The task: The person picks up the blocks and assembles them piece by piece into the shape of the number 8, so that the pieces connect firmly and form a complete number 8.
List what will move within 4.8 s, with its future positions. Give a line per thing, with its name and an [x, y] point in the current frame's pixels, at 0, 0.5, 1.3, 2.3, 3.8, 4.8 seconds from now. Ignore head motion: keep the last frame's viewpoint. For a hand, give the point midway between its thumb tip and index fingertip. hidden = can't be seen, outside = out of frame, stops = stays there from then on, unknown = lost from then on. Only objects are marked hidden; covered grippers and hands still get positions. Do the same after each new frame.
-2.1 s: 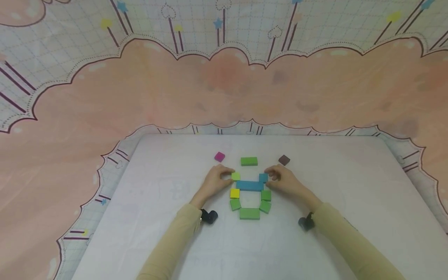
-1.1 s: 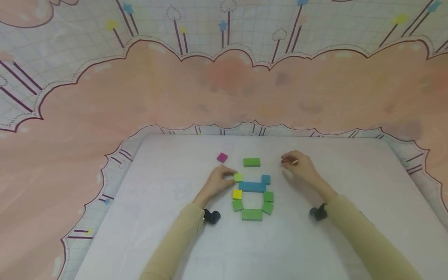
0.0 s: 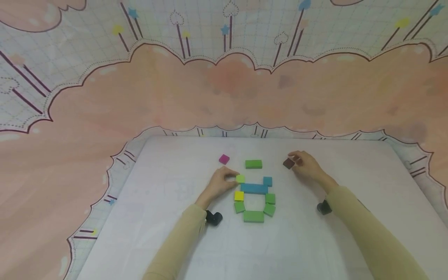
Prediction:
brown square block: [288, 163] [288, 163] [288, 164] [289, 167] [278, 170] [268, 171]
right hand: [287, 161] [286, 163] [286, 163] [287, 166] [276, 170] [266, 170]

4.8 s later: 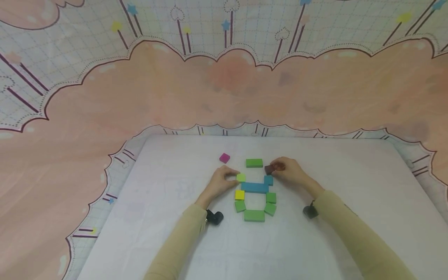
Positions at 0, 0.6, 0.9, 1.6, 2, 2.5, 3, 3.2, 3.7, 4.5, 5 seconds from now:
left hand: [234, 178] [234, 178] [234, 177] [234, 177] [234, 176] [233, 174] [233, 174] [233, 174] [231, 172] [224, 161] [218, 152]

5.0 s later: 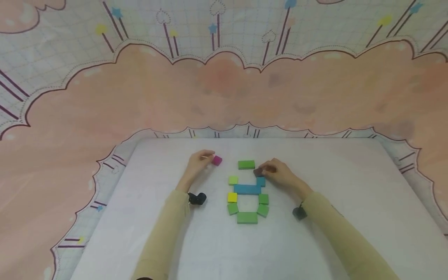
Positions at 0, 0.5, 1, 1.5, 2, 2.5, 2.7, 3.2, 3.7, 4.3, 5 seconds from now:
magenta square block: [217, 160] [217, 160] [217, 161] [217, 160] [217, 160] [217, 160] [217, 162] [218, 164] [219, 165] [225, 167] [233, 169]
left hand: [210, 155] [212, 158] [212, 160] [211, 160] [211, 159] [211, 160] [212, 161] [212, 163] [212, 164] [219, 166] [228, 168]

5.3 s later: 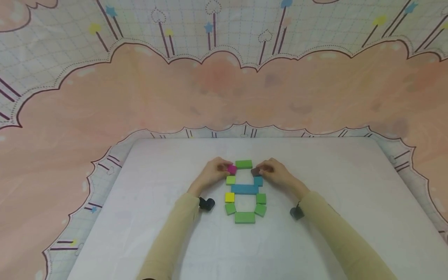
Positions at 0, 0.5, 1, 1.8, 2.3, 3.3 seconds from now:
right hand: [253, 170] [253, 171] [254, 171] [254, 168] [254, 163] [240, 164]

